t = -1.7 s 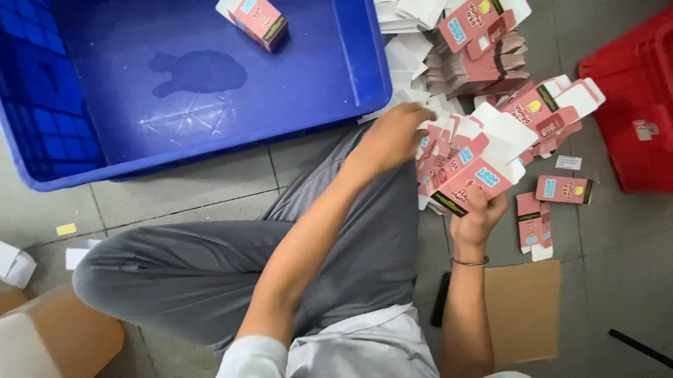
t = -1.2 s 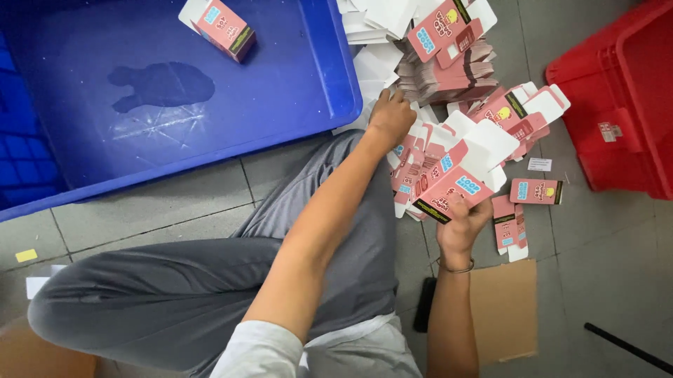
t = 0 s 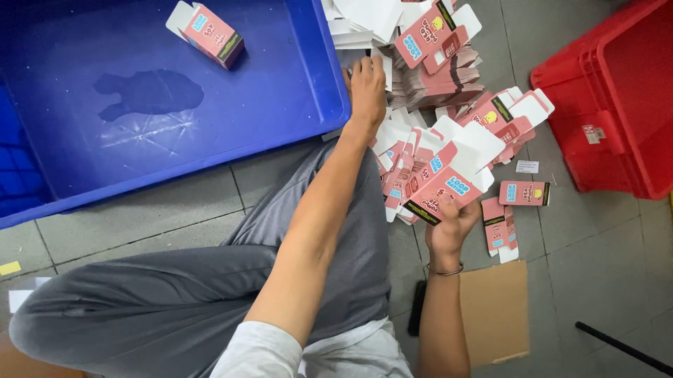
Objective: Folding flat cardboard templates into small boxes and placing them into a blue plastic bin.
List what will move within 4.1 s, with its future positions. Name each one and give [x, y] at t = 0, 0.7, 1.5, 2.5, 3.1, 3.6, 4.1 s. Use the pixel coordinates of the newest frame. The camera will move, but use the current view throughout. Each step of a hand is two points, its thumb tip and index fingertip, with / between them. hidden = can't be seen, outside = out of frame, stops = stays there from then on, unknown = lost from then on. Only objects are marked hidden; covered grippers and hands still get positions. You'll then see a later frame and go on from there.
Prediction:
pink cardboard box: [442, 189] [418, 188] [374, 207] [296, 258] [298, 277] [289, 288] [289, 288]
white cardboard insert: [376, 69] [347, 214] [289, 214] [279, 272] [296, 276] hidden hidden
left hand: [373, 82]/[378, 61] [337, 231]/[332, 226] [286, 236]/[258, 202] [273, 300]/[292, 253] [288, 309]/[309, 283] [292, 339]/[309, 300] [305, 328]/[313, 292]
right hand: [448, 199]/[447, 199] [426, 201]/[432, 184] [374, 229]/[383, 200] [296, 275]/[307, 231] [306, 272]/[321, 245] [319, 277]/[320, 264] [324, 269]/[324, 264]

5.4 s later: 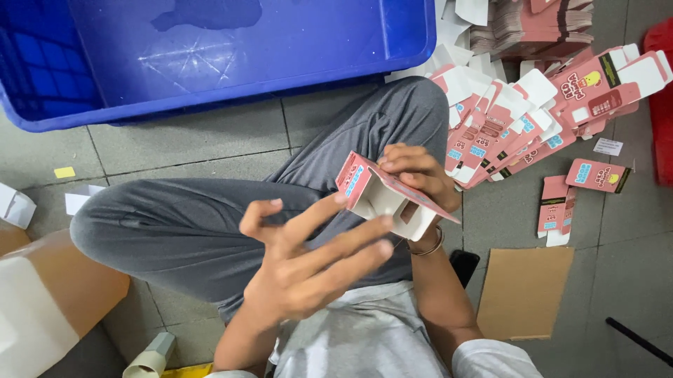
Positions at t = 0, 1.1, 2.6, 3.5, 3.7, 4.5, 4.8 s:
pink cardboard box: [387, 194] outside outside stops
pink cardboard box: hidden hidden [491, 127] [421, 95] [386, 129] [369, 198] [367, 231]
left hand: [375, 247]/[390, 240] [245, 10]/outside [370, 163]/[366, 144] [417, 197]/[365, 94] [398, 197]/[344, 94] [363, 241]/[367, 176] [357, 235]/[365, 183]
right hand: [392, 203]/[401, 181] [404, 162]/[442, 125] [479, 133]/[488, 132] [424, 145]/[438, 136] [367, 200]/[387, 146] [376, 241]/[378, 139] [397, 253]/[393, 232]

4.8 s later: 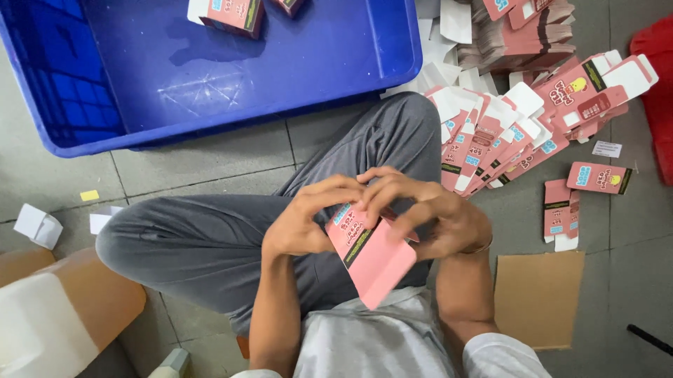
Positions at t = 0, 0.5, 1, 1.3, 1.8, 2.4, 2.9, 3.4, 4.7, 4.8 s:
pink cardboard box: [368, 244] [383, 187] [364, 201] [358, 207] [360, 226] [354, 227] [352, 220] [356, 223] [347, 236] [348, 238]
left hand: [360, 249]/[365, 200] [357, 223]/[340, 190] [356, 236]/[344, 189] [343, 230]/[337, 199] [340, 234]/[332, 212] [350, 227]/[341, 205] [342, 205]/[344, 197] [355, 228]/[353, 202] [343, 237]/[336, 207] [343, 235]/[339, 215]
right hand: [395, 263]/[390, 242] [381, 217]/[445, 168] [359, 225]/[382, 186] [358, 230]/[376, 194] [358, 247]/[383, 202] [351, 233]/[370, 202] [343, 226]/[364, 196] [353, 233]/[376, 204] [342, 225]/[360, 215] [344, 226]/[361, 215]

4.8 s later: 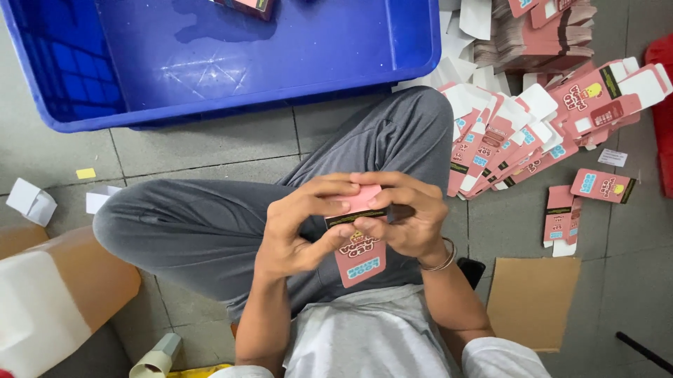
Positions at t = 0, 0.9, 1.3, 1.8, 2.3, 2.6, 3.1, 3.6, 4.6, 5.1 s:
pink cardboard box: [357, 231] [389, 206] [409, 150] [493, 156] [515, 159] [509, 154] [472, 150] [462, 151] [431, 149] [383, 165]
white cardboard insert: [475, 18] [475, 18] [475, 18] [475, 18] [481, 16] [517, 50] [397, 137] [395, 133] [366, 125] [369, 158]
left hand: [354, 227]/[350, 207] [367, 218]/[379, 181] [401, 183]/[394, 139] [464, 91]/[460, 80] [503, 32]/[468, 26] [501, 60]/[507, 43] [383, 126]/[389, 118] [384, 141]/[389, 131] [358, 136]/[353, 112] [371, 178]/[383, 132]
right hand: [352, 218]/[370, 209] [379, 164]/[372, 163] [469, 130]/[452, 162] [495, 156]/[522, 139] [523, 166]/[527, 158] [520, 163]/[531, 149] [480, 163]/[505, 135] [469, 160]/[489, 136] [414, 168]/[433, 147] [356, 177]/[381, 144]

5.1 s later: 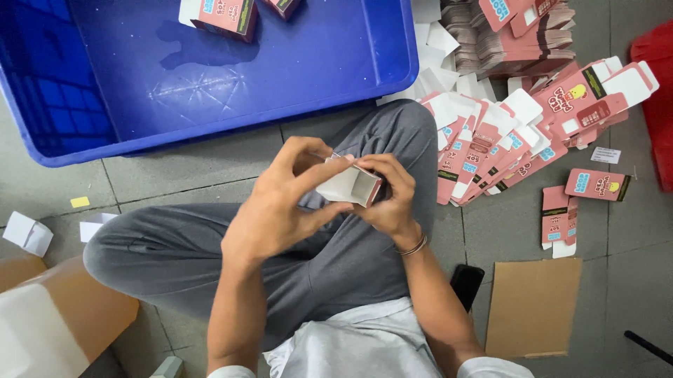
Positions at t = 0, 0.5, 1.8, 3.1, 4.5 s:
pink cardboard box: [360, 187] [366, 181] [368, 183] [258, 41] [288, 42]
white cardboard insert: [341, 186] [371, 188] [367, 185] hidden hidden
left hand: [344, 204]/[351, 162] [376, 203]/[376, 181] [381, 218]/[385, 195] [248, 80]/[223, 52] [320, 147]/[322, 133]
right hand: [333, 200]/[357, 166] [337, 194]/[362, 165] [345, 193]/[369, 165] [381, 175]/[418, 125] [442, 156]/[469, 139]

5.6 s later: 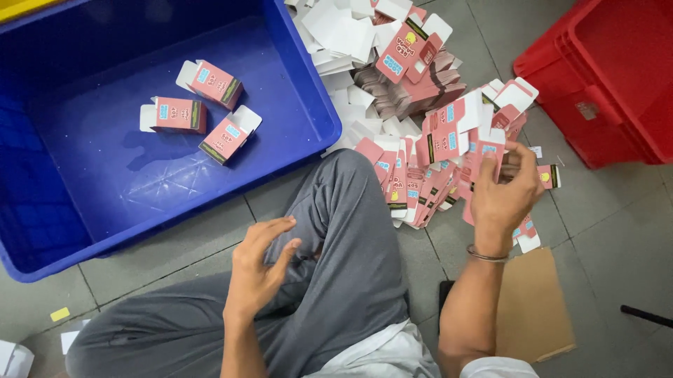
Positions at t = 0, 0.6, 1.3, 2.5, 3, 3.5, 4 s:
pink cardboard box: [484, 173] [409, 178] [333, 217] [337, 191] [304, 244] [347, 191] [304, 217]
flat pink box template: [447, 132] [421, 135] stops
left hand: [298, 244]/[292, 223] [370, 260]/[320, 188] [345, 258]/[298, 186] [306, 273]/[275, 205] [297, 287]/[269, 217] [304, 283]/[270, 210] [309, 244]/[272, 197]
right hand: [490, 159]/[500, 147] [445, 183]/[460, 168] [317, 266]/[320, 192] [317, 216]/[333, 172] [290, 243]/[282, 213] [390, 169]/[346, 158] [337, 178]/[294, 199]

